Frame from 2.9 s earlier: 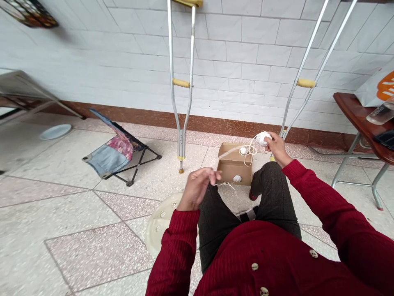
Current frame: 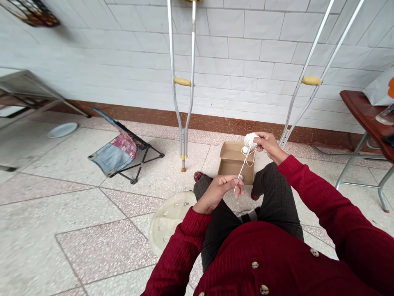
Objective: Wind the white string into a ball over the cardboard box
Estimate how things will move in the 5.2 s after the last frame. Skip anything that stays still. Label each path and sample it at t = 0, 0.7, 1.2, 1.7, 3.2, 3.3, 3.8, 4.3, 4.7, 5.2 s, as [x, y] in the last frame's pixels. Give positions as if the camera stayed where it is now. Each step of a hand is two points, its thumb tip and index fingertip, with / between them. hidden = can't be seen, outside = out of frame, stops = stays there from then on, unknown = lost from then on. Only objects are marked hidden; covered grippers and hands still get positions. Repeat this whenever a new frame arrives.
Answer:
large ball of white string: [251, 141] [244, 176] [242, 156] [239, 177] [243, 163] [244, 179] [247, 159] [260, 133] [271, 111] [252, 121]
left hand: [239, 179]/[243, 187] [236, 153]/[237, 157] [241, 169]/[241, 179] [237, 168]/[238, 174] [243, 178]/[243, 187] [240, 172]/[240, 180] [245, 162]/[245, 171] [228, 177]/[231, 178] [212, 161]/[215, 162] [255, 149]/[256, 158]
right hand: [253, 139]/[250, 136] [246, 176]/[245, 173] [244, 157]/[242, 150] [244, 177]/[241, 171] [248, 163]/[244, 160] [248, 178]/[243, 173] [249, 158]/[249, 150] [264, 132]/[264, 130] [276, 112]/[275, 109] [256, 120]/[255, 113]

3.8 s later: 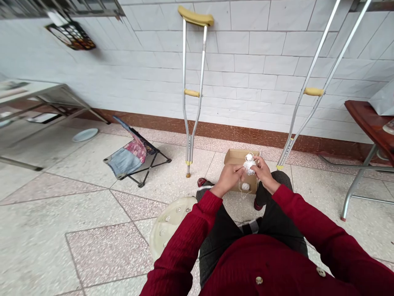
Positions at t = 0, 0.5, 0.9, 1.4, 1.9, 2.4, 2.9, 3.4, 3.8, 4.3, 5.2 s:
large ball of white string: [249, 167] [262, 141] [271, 121] [254, 130] [269, 125] [253, 138] [247, 163] [251, 169] [253, 146] [244, 191] [249, 198]
left hand: [247, 170]/[246, 179] [231, 184]/[233, 185] [216, 168]/[219, 169] [256, 157]/[257, 166] [230, 187]/[232, 188] [255, 165]/[258, 170] [246, 177]/[246, 186] [245, 161]/[244, 166] [246, 174]/[246, 184] [240, 165]/[239, 170] [243, 169]/[240, 175]
right hand: [251, 166]/[252, 158] [266, 141]/[266, 139] [276, 122]/[275, 119] [257, 129]/[257, 123] [272, 124]/[274, 124] [257, 139]/[257, 134] [252, 162]/[249, 161] [252, 167]/[252, 162] [257, 145]/[257, 144] [245, 190]/[243, 185] [250, 194]/[249, 191]

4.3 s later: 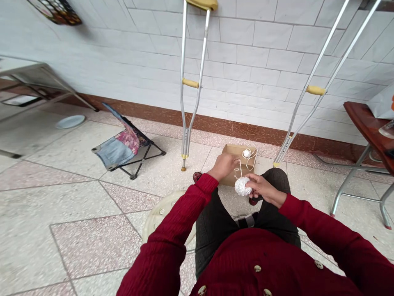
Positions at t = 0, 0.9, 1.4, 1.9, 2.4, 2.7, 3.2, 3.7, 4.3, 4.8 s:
large ball of white string: [243, 187] [247, 194] [256, 146] [251, 162] [248, 159] [248, 157] [252, 153] [256, 145] [262, 134] [255, 137]
left hand: [239, 160]/[238, 166] [242, 165]/[239, 171] [245, 175]/[245, 184] [249, 166]/[245, 175] [248, 171]/[247, 181] [246, 171]/[246, 176] [239, 179]/[240, 188] [240, 152]/[242, 151] [243, 171]/[244, 178] [248, 147]/[248, 144]
right hand: [244, 185]/[241, 180] [249, 190]/[248, 187] [259, 143]/[257, 144] [251, 160]/[253, 158] [252, 160]/[247, 152] [250, 156]/[248, 151] [254, 152]/[254, 145] unknown

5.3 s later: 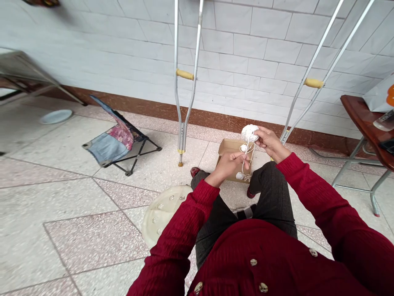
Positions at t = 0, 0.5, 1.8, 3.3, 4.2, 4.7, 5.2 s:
large ball of white string: [250, 134] [251, 167] [250, 153] [251, 136] [250, 156] [242, 178] [248, 149]
left hand: [248, 153]/[249, 164] [241, 150]/[243, 155] [244, 147]/[245, 152] [247, 147]/[244, 155] [241, 150]/[239, 156] [238, 159]/[238, 164] [245, 158]/[243, 165]
right hand: [252, 133]/[250, 130] [256, 164]/[250, 159] [253, 150]/[251, 150] [254, 132]/[256, 132] [250, 154]/[253, 153] [247, 170]/[245, 168] [250, 148]/[251, 148]

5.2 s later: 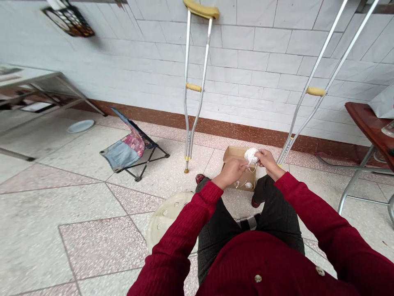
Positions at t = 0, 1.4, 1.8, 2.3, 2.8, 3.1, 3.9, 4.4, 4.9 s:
large ball of white string: [252, 156] hidden [247, 173] [254, 164] [248, 174] [255, 186] [244, 178] [251, 160] [247, 174]
left hand: [248, 165]/[246, 172] [248, 173]/[246, 181] [240, 178]/[243, 184] [246, 168]/[243, 176] [241, 165]/[242, 171] [237, 163]/[237, 167] [241, 171]/[242, 176] [249, 171]/[247, 180] [242, 182]/[242, 189]

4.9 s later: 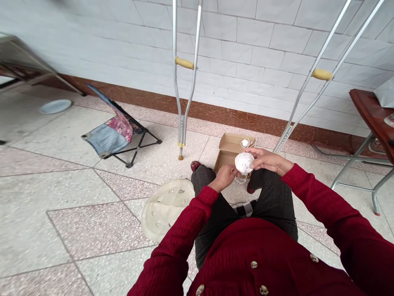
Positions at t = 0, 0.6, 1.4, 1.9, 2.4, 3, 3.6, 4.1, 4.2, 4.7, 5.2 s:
large ball of white string: [244, 163] [249, 150] [252, 154] [252, 146] [252, 146] [250, 172] [250, 146] [252, 144] [246, 156] [250, 155] [250, 147]
left hand: [238, 170]/[239, 177] [242, 176]/[241, 185] [242, 148]/[241, 154] [240, 153]/[241, 159] [249, 158]/[247, 167] [237, 147]/[237, 151] [248, 164]/[249, 173] [244, 173]/[242, 183] [244, 169]/[243, 176] [245, 161]/[242, 167] [244, 161]/[245, 168]
right hand: [250, 167]/[242, 153] [253, 151]/[250, 148] [251, 156]/[254, 150] [258, 141]/[254, 141] [251, 147]/[257, 143] [251, 170]/[251, 165] [250, 148]/[252, 140] [254, 144]/[252, 143] [248, 154]/[246, 153] [248, 158]/[253, 152] [253, 145]/[250, 145]

